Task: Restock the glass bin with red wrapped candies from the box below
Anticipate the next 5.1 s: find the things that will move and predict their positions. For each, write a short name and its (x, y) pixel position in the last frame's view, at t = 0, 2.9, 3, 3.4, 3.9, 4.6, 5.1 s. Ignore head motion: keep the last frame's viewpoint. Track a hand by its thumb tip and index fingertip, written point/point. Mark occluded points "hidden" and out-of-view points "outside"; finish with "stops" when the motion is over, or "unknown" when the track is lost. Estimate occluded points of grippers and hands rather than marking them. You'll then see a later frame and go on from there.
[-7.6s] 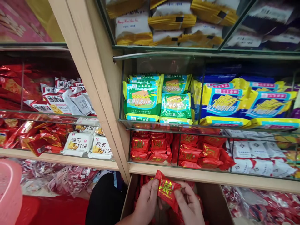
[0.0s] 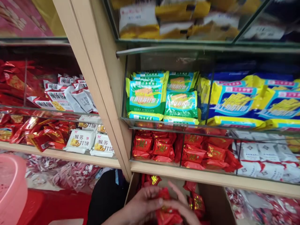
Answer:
red wrapped candy with gold print: (166, 209) hidden (169, 207) (171, 191) (175, 175) (182, 154) (175, 148)
left hand: (165, 202)/(168, 196) (151, 181)/(161, 167) (156, 193)/(161, 169) (165, 178)/(175, 178) (169, 156)/(175, 151) (167, 149)/(167, 149) (166, 149)/(170, 145)

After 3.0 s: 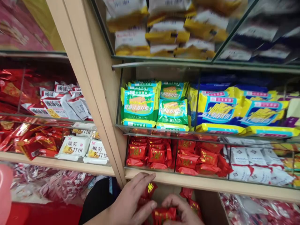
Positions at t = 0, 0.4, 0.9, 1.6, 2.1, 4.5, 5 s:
red wrapped candy with gold print: (164, 215) (165, 197) (170, 181) (176, 159) (169, 153) (165, 155) (165, 155)
red wrapped candy with gold print: hidden hidden hidden hidden hidden (157, 211) (161, 196)
left hand: (150, 200)/(155, 175) (160, 184)/(170, 184) (164, 161)/(170, 156) (162, 155)/(162, 154) (161, 154)/(165, 150) (152, 203)/(162, 191) (161, 192)/(165, 189)
right hand: (161, 222)/(161, 210) (176, 183)/(169, 184) unknown

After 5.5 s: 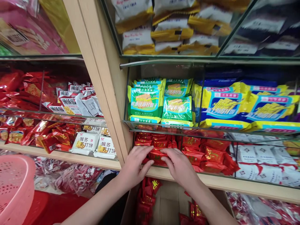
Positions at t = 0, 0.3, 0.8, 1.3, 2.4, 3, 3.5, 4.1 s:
red wrapped candy with gold print: (158, 154) (158, 154) (165, 153) (170, 156) (162, 156) (162, 157) (161, 158) (157, 153)
left hand: (152, 162)/(155, 148) (153, 158)/(156, 149) (155, 156)/(158, 148) (154, 160)/(153, 164) (157, 154)/(155, 156) (157, 151)/(158, 154) (156, 150)/(158, 150) (139, 160)/(146, 161)
right hand: (165, 157)/(160, 153) (166, 156)/(161, 149) (171, 158)/(169, 151) (174, 161)/(174, 154) (168, 157)/(167, 153) (168, 153)/(168, 149) (169, 153)/(168, 149) (159, 157)/(161, 153)

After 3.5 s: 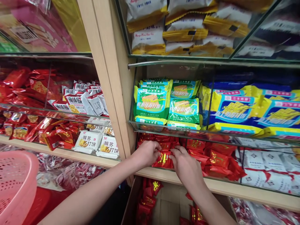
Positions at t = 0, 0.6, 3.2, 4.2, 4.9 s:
red wrapped candy with gold print: (164, 159) (160, 155) (161, 159) stops
red wrapped candy with gold print: hidden hidden (175, 201) (147, 151) (146, 151)
left hand: (159, 152)/(161, 151) (142, 161)/(149, 162) (178, 209)/(178, 205) (150, 180)/(155, 166) (145, 178)/(148, 162)
right hand: (172, 155)/(172, 151) (163, 159)/(164, 155) (189, 202)/(190, 212) (167, 158)/(164, 145) (149, 149)/(145, 147)

